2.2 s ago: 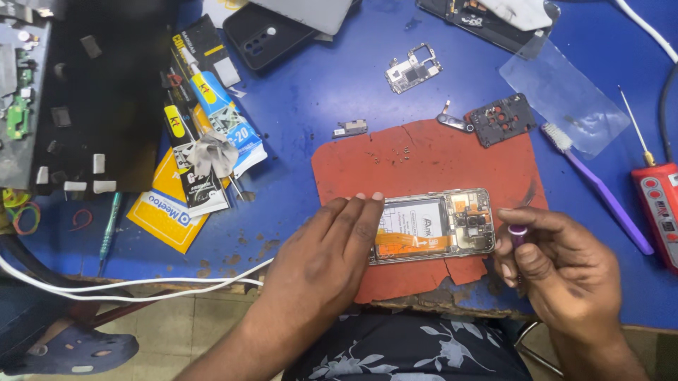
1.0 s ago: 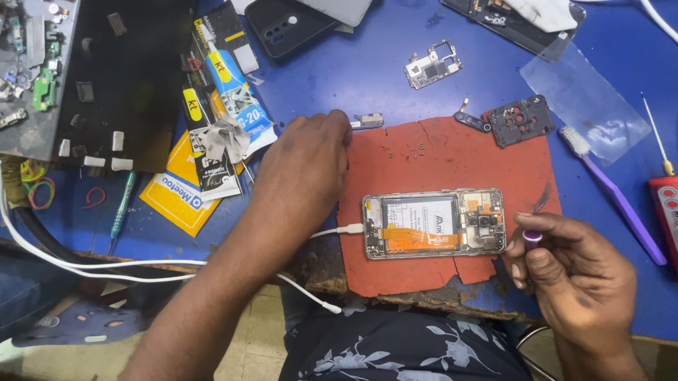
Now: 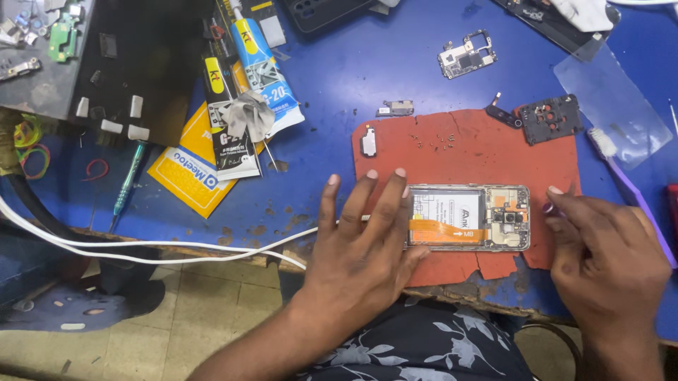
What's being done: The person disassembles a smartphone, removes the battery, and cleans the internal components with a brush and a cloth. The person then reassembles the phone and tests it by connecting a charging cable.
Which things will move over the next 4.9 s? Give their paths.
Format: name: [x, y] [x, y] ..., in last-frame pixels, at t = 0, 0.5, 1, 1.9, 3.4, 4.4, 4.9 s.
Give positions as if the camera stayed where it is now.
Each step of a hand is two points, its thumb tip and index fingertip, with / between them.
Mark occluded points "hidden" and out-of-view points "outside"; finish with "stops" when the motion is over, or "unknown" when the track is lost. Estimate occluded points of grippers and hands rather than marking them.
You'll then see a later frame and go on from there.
left hand: [422, 253]/[402, 199] [416, 253]/[394, 217] [353, 166]/[359, 136] [330, 166]/[347, 137] unknown

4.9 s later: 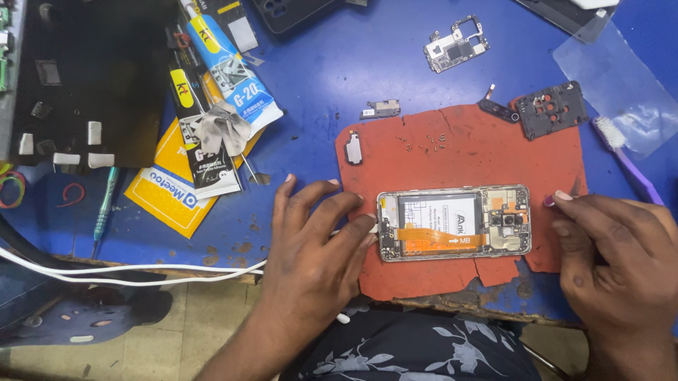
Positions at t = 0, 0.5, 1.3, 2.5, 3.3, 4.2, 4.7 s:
purple screwdriver: [551, 202] [550, 201] [551, 202] [629, 196] stops
white cleaning cloth: [593, 3] hidden hidden outside [514, 204] [392, 209] [397, 210]
left hand: [368, 240]/[369, 222] [369, 240]/[370, 222] [371, 239]/[371, 223] [350, 234]/[358, 225] [388, 266]/[379, 208] [394, 272]/[375, 196] [397, 272]/[377, 200]
right hand: [559, 214]/[565, 206] [559, 214]/[563, 204] [556, 214]/[566, 206] outside [521, 210]/[537, 207] [422, 260]/[403, 222] [431, 257]/[408, 219]

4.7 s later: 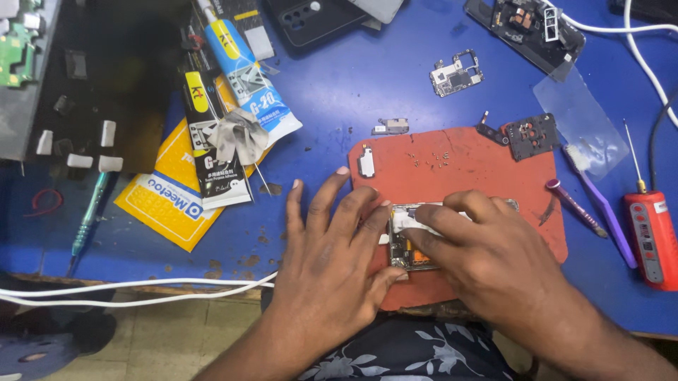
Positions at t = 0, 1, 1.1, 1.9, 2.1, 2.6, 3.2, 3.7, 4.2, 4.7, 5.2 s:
opened smartphone: [445, 233] [452, 231] [452, 231] [425, 238] [424, 239] [454, 231] [454, 231] [486, 252] [427, 173] [259, 203] [256, 213]
white cleaning cloth: [408, 219] [406, 218] [407, 219] [406, 220] [407, 220] [508, 157] [631, 222] [603, 210] hidden hidden hidden
white charging cable: [154, 282] [154, 282] [154, 282] [154, 282] [154, 282] [154, 282] [154, 282] [154, 282] [80, 288] [83, 321] [68, 317]
left hand: [401, 279]/[382, 209] [402, 278]/[385, 209] [402, 278]/[385, 209] [402, 277]/[386, 209] [401, 278]/[385, 207] [404, 275]/[387, 205] [411, 256]/[416, 212] [483, 309]/[508, 238] [404, 300]/[420, 199] [140, 246]/[265, 159] [148, 278]/[259, 178]
right hand: [432, 263]/[410, 228] [433, 267]/[415, 234] [433, 268]/[414, 234] [436, 254]/[411, 229] [434, 254]/[416, 237] [519, 176]/[524, 163] [602, 244]/[606, 243] [571, 199]/[577, 196] [550, 177]/[559, 170] [526, 216]/[538, 206] [498, 222]/[503, 208]

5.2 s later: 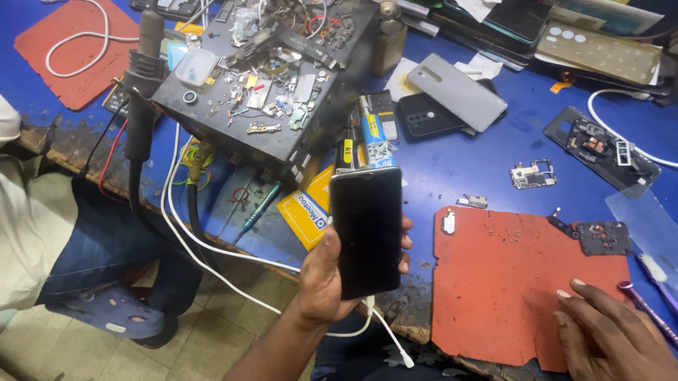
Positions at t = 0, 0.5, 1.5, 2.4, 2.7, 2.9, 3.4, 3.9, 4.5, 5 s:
opened smartphone: [368, 232] [372, 231] [376, 238] [376, 235] [382, 233] [391, 235] [389, 231] [374, 246] [406, 273] [412, 278]
white charging cable: [220, 277] [216, 278] [214, 272] [212, 271] [218, 274] [220, 270] [228, 259] [231, 277] [225, 276] [226, 273]
left hand: [325, 229]/[386, 201] [325, 223]/[390, 200] [332, 228]/[397, 207] [339, 229]/[389, 196] [338, 224]/[400, 201] [346, 227]/[404, 200] [414, 278]/[380, 199] [380, 274]/[407, 227] [401, 280]/[423, 271] [407, 288]/[419, 291]
right hand: [563, 314]/[566, 298] [554, 312]/[561, 297] [545, 315]/[552, 300] [543, 312]/[547, 298] [493, 313]/[491, 291] [438, 301]/[428, 267] [408, 299]/[418, 263] [429, 309]/[426, 290] [435, 281]/[442, 265] [433, 277]/[436, 261]

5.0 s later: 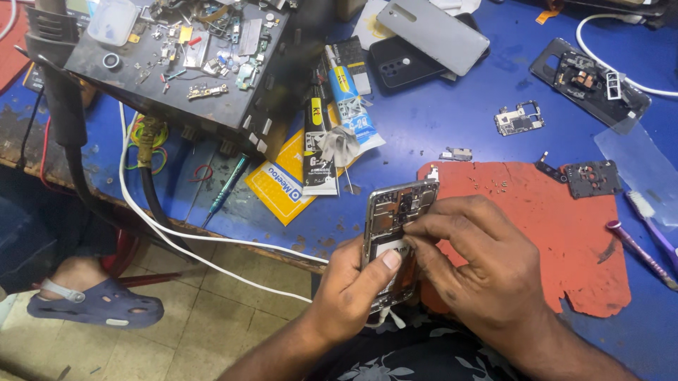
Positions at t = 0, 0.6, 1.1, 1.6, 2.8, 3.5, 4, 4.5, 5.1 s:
opened smartphone: [396, 243] [398, 235] [394, 238] hidden [372, 238] [383, 237] [384, 236] [376, 231] [411, 183]
white charging cable: [201, 260] [200, 262] [203, 259] [206, 261] [183, 254] [194, 253] [195, 255] [196, 257] [204, 258]
left hand: [390, 256]/[403, 258] [395, 259]/[403, 257] [387, 256]/[404, 245] [388, 294]/[421, 267] [363, 248]/[400, 219] [373, 231]/[392, 233] [377, 231]/[392, 232] [364, 223]/[391, 212] [389, 224]/[359, 145]
right hand: [417, 241]/[418, 224] [414, 243]/[422, 227] [423, 270]/[422, 253] [437, 285]/[429, 275] [477, 247]/[479, 238] [418, 246]/[398, 216] [414, 248]/[392, 214] [412, 251]/[396, 214] [426, 245]/[424, 202]

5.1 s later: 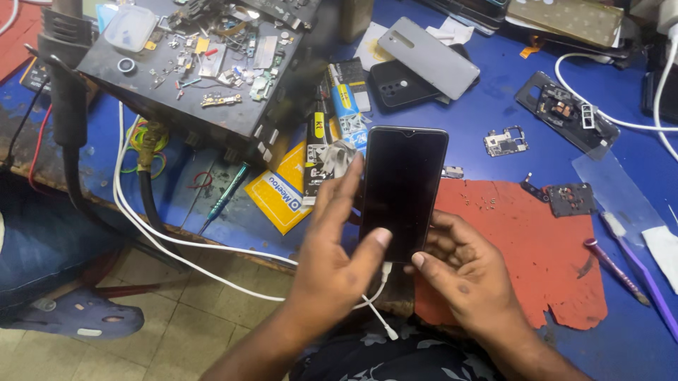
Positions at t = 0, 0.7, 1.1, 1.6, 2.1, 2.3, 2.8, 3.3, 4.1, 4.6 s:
opened smartphone: [403, 195] [346, 169] [353, 109] [395, 96] [394, 109] [459, 151] [440, 133] [430, 136] [486, 234] [483, 231]
white charging cable: [196, 268] [173, 283] [172, 276] [169, 239] [169, 244] [226, 273] [197, 281] [182, 260] [237, 236] [228, 246]
left hand: [384, 234]/[355, 157] [337, 223]/[343, 206] [341, 165]/[346, 148] [376, 145]/[380, 130] [380, 161]/[380, 153] [420, 198]/[420, 187] [403, 192]/[403, 178] [397, 184]/[400, 167] [444, 249]/[458, 230] [414, 249]/[430, 235]
right hand: [418, 255]/[415, 213] [446, 270]/[440, 218] [507, 249]/[497, 223] [500, 258]/[491, 234] [491, 258]/[481, 237] [460, 235]/[450, 214] unknown

